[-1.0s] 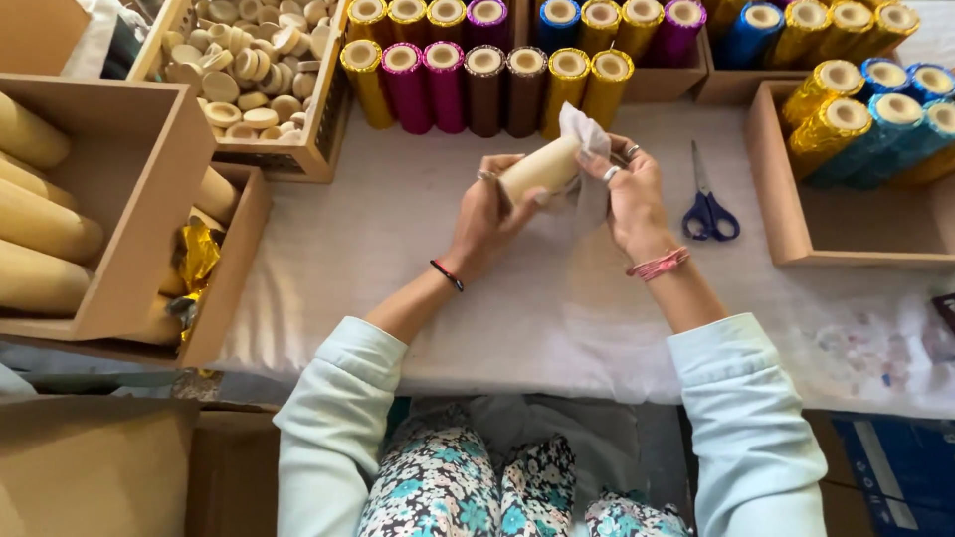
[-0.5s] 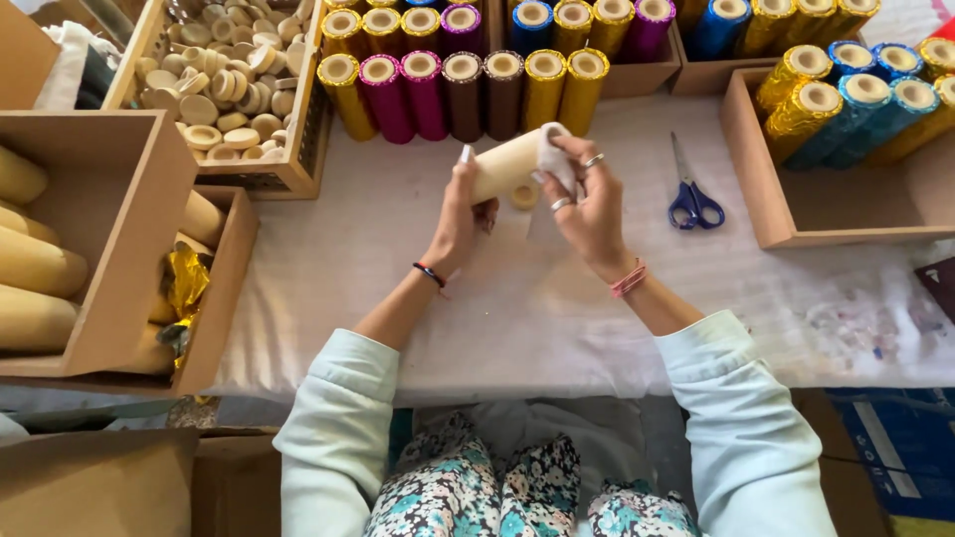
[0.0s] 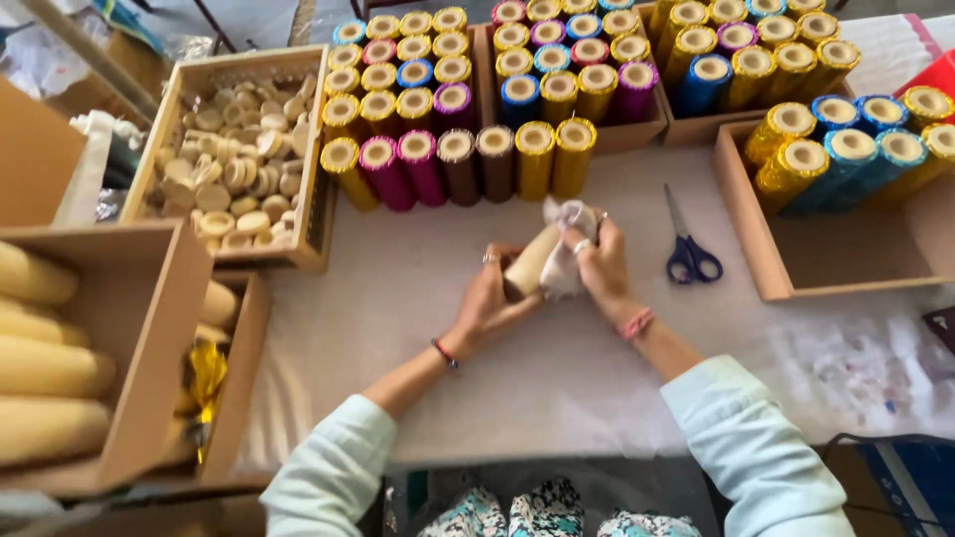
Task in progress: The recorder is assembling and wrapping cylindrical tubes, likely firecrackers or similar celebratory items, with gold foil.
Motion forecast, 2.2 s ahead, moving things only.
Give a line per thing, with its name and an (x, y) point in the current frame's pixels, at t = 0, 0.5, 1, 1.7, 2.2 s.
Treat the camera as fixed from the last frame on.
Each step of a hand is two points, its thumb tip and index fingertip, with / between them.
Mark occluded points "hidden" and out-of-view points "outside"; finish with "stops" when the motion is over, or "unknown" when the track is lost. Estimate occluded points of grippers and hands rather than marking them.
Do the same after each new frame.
plain beige cardboard tube: (537, 257) (524, 278) (541, 259) (567, 295) (541, 275)
white wiping cloth: (569, 246) (556, 269) (580, 259) (580, 262) (587, 241)
left hand: (541, 291)/(515, 252) (534, 320)/(500, 270) (544, 297)/(525, 244) (558, 346)/(540, 249) (556, 328)/(515, 238)
right hand: (568, 228)/(565, 218) (569, 254)/(548, 240) (601, 249)/(584, 227) (584, 241)/(574, 235) (614, 239)/(588, 232)

